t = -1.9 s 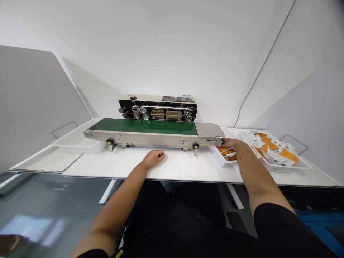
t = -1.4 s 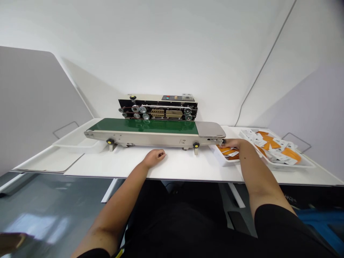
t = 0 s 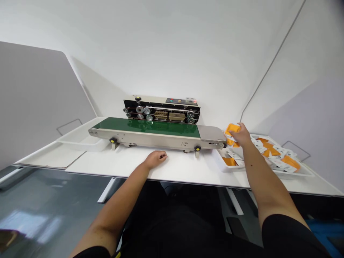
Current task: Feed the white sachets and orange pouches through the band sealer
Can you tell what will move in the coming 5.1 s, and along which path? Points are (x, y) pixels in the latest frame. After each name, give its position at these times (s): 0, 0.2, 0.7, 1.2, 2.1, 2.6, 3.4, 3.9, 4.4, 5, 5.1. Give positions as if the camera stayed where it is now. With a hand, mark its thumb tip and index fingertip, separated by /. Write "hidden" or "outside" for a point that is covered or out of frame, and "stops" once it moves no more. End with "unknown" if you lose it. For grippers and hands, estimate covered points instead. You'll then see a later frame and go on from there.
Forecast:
stack of white and orange sachets: (233, 132) (241, 124) (239, 122) (175, 157) (171, 159) (173, 160) (172, 163) stops
white sachet: hidden hidden hidden hidden hidden hidden (175, 157) (173, 156) (181, 151) (203, 115) (202, 116)
left hand: (167, 157)/(166, 160) (167, 157)/(166, 160) (167, 157)/(166, 160) (166, 154)/(166, 157) (170, 164)/(173, 153) (170, 159)/(173, 150) (169, 157)/(167, 157) (167, 156)/(164, 156) unknown
right hand: (229, 132)/(236, 125) (236, 125)/(247, 119) (234, 123)/(249, 117) (170, 166)/(164, 164) (174, 163)/(172, 157) (182, 158)/(175, 155) (181, 157)/(178, 155) (177, 160)/(176, 153) (182, 150)/(180, 149) (205, 117)/(206, 116) (203, 119)/(205, 116)

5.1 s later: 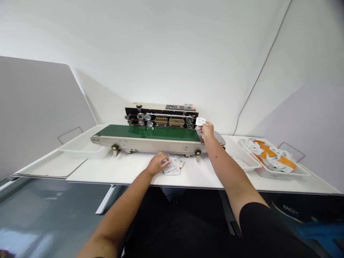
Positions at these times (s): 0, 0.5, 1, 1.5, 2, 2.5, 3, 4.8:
white sachet: (200, 121) (195, 122) (190, 126) (174, 125) (174, 125) (174, 125) (174, 125) hidden
left hand: (170, 161)/(169, 162) (169, 161)/(168, 163) (169, 160)/(168, 163) (171, 165)/(172, 161) (169, 161)/(172, 157) (166, 156)/(169, 153) (168, 157)/(169, 156) (163, 163)/(163, 164)
right hand: (201, 124)/(203, 120) (197, 125)/(196, 122) (193, 128)/(193, 127) (185, 136)/(184, 131) (170, 163)/(168, 157) (173, 159)/(170, 156) (177, 157)/(173, 155) unknown

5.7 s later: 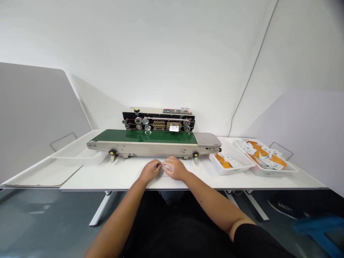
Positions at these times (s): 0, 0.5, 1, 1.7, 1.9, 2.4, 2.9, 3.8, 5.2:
white sachet: hidden (164, 170) (163, 170) (164, 171) (164, 172) (164, 172) (163, 173) (199, 130) (166, 129)
right hand: (165, 169)/(160, 164) (162, 176)/(160, 163) (163, 174)/(161, 163) (168, 168)/(166, 165) (167, 169)/(166, 167) (168, 168)/(166, 167) (166, 170)/(164, 169) (201, 135)/(200, 130) (164, 168)/(163, 170)

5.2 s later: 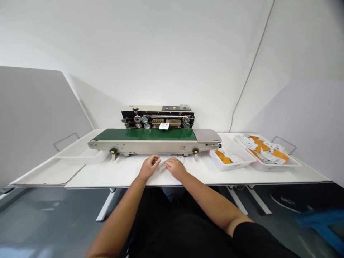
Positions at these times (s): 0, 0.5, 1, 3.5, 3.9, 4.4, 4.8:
stack of white and orange sachets: (176, 161) (176, 161) (176, 161) (176, 161) (176, 161) (167, 166) (172, 166)
white sachet: (163, 167) (164, 165) (162, 162) (189, 125) (183, 124) (164, 124) (164, 124)
right hand: (164, 165)/(163, 167) (168, 162)/(165, 159) (170, 160)/(169, 158) (189, 125)/(193, 124) (188, 125)/(191, 124) (168, 164)/(165, 158) (168, 173)/(166, 163)

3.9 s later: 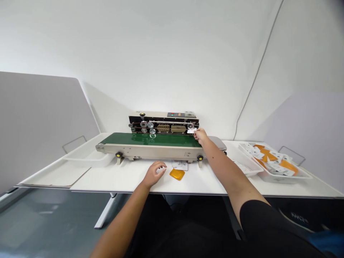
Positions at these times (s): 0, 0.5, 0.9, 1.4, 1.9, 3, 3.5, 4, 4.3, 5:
white sachet: (192, 130) (179, 131) (179, 131) (179, 131) (179, 131) (179, 131) (179, 131) hidden hidden hidden
white sachet: hidden hidden hidden hidden (177, 170) (177, 165) (192, 142) (195, 133) (196, 130) (184, 131)
right hand: (193, 131)/(197, 130) (173, 170)/(171, 163) (173, 179)/(171, 168) (173, 177)/(174, 166) (176, 174)/(172, 170) (180, 167)/(179, 164) (187, 148)/(186, 149) unknown

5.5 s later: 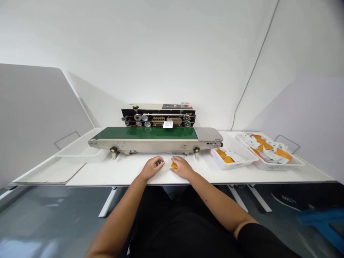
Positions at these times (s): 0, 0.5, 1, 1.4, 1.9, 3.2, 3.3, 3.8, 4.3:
white sachet: (178, 162) (174, 163) (170, 165) (168, 166) (166, 167) (185, 124) (182, 124) (169, 124) (169, 124)
left hand: (164, 163)/(164, 163) (164, 163)/(164, 164) (167, 170)/(168, 165) (164, 163)/(164, 163) stops
right hand: (171, 169)/(170, 159) (177, 163)/(172, 159) (172, 166)/(171, 165) (173, 167)/(169, 159) (172, 167)/(171, 167) (187, 126)/(187, 125) (187, 125)/(187, 123) (169, 168)/(168, 160) (171, 167)/(170, 159)

